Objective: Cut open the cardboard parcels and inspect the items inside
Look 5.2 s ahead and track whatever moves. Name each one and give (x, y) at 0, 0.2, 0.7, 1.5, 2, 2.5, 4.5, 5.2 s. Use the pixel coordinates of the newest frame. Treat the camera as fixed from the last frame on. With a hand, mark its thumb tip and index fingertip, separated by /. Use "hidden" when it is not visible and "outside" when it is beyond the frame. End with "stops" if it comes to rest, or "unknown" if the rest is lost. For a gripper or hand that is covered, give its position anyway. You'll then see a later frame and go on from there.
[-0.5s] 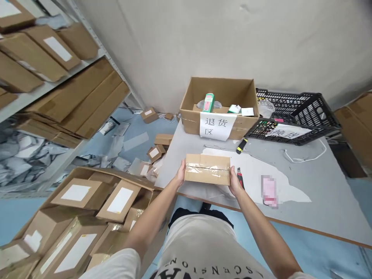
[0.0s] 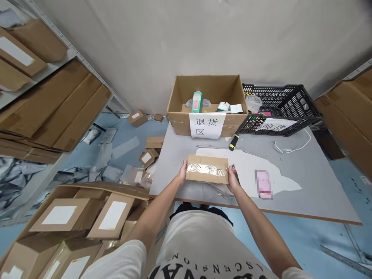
left hand: (186, 159)/(196, 160) (187, 159)/(196, 162) (188, 160)/(194, 160) (190, 176)/(191, 170) (187, 166)/(189, 166) (191, 171)/(189, 162) (187, 184)/(186, 172) (186, 169)/(187, 170)
right hand: (230, 166)/(220, 166) (230, 166)/(220, 166) (232, 169)/(223, 166) (222, 181)/(222, 177) (222, 171)/(220, 170) (221, 176)/(219, 174) (216, 188)/(221, 176) (221, 172)/(222, 176)

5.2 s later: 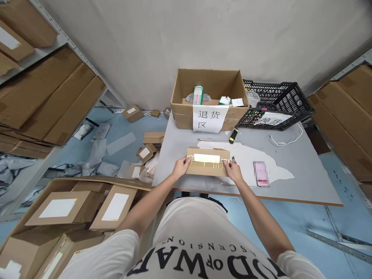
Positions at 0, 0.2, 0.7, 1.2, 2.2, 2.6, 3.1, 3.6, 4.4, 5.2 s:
right hand: (224, 162)/(224, 166) (223, 159)/(225, 167) (220, 160)/(222, 167) (230, 163)/(225, 163) (223, 167)/(221, 166) (224, 162)/(222, 166) (222, 162)/(221, 162) (226, 169)/(223, 165) (222, 169)/(221, 166) (222, 158)/(223, 164)

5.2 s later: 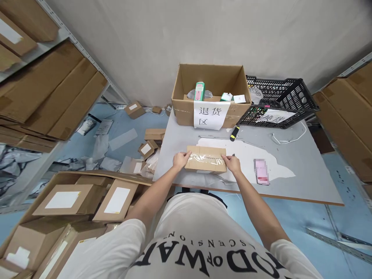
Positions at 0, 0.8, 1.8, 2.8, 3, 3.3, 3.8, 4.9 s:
red and black utility knife: hidden (237, 163) (238, 164) (240, 167) (241, 168) (242, 177) (246, 179) (183, 153)
left hand: (191, 153)/(189, 160) (196, 160)/(191, 150) (202, 171)/(194, 154) (204, 172)/(194, 154) (203, 172)/(194, 154) (203, 171)/(194, 154) (203, 172)/(194, 154) (199, 177)/(200, 165)
right hand: (222, 155)/(223, 161) (233, 169)/(237, 164) (236, 172)/(237, 163) (239, 175)/(237, 167) (241, 177)/(237, 169) (242, 185)/(238, 176) (249, 185)/(247, 175) (208, 158)/(195, 155)

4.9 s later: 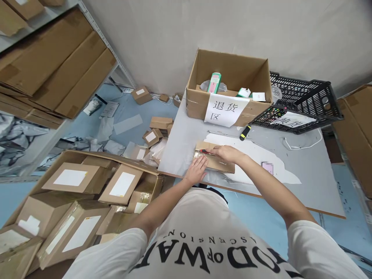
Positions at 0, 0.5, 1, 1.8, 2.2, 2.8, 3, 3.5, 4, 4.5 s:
small taped cardboard parcel: (214, 159) (215, 157) (215, 157) (215, 158) (216, 157) (215, 156) (216, 156) (217, 149) (215, 152) (215, 152)
red and black utility knife: (209, 151) (219, 154) (247, 162) (253, 165) (253, 165) (241, 165) (241, 163) (236, 134) (231, 131) (240, 161)
left hand: (206, 173)/(209, 161) (206, 174)/(208, 161) (207, 174)/(208, 161) (206, 176)/(208, 162) (208, 171)/(208, 160) (190, 142)/(201, 149) (189, 143)/(201, 149) (189, 160)/(203, 159) (187, 162)/(199, 164) (193, 138)/(201, 144)
right hand: (219, 155)/(206, 151) (226, 157)/(212, 153) (262, 167)/(243, 162) (268, 176)/(252, 164) (250, 173)/(251, 165) (239, 169)/(238, 163) (239, 166)/(237, 159) (237, 139)/(232, 135) (232, 137)/(229, 132) (242, 158)/(239, 157)

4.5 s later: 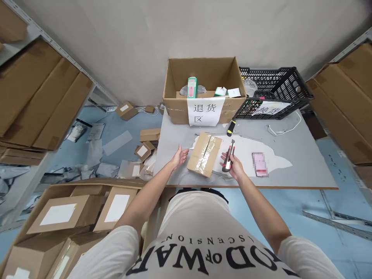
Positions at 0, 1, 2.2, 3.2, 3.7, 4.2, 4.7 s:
red and black utility knife: (228, 157) (214, 145) (223, 134) (233, 161) (233, 158) (237, 160) (237, 169)
left hand: (179, 145)/(190, 149) (183, 160)/(197, 159) (189, 164)/(189, 164) (198, 165)/(185, 142) stops
right hand: (230, 154)/(227, 154) (213, 140)/(211, 140) (222, 134)/(221, 133) (232, 163)/(231, 153) (231, 159)/(230, 151) (235, 163)/(231, 155) (236, 173)/(232, 164)

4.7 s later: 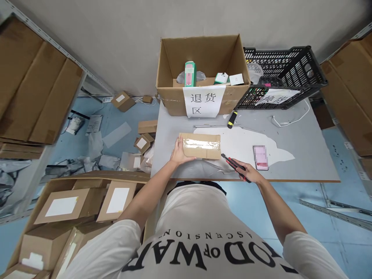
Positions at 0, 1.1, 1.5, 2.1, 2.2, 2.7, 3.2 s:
red and black utility knife: (236, 167) (230, 151) (228, 150) (223, 164) stops
left hand: (196, 159)/(181, 136) (193, 166)/(184, 144) (196, 173)/(193, 152) stops
right hand: (235, 168)/(231, 159) (226, 154)/(229, 149) (226, 152)/(232, 145) (207, 146)/(205, 137) (208, 146)/(205, 138) (209, 127)/(210, 124) (212, 131)/(213, 122)

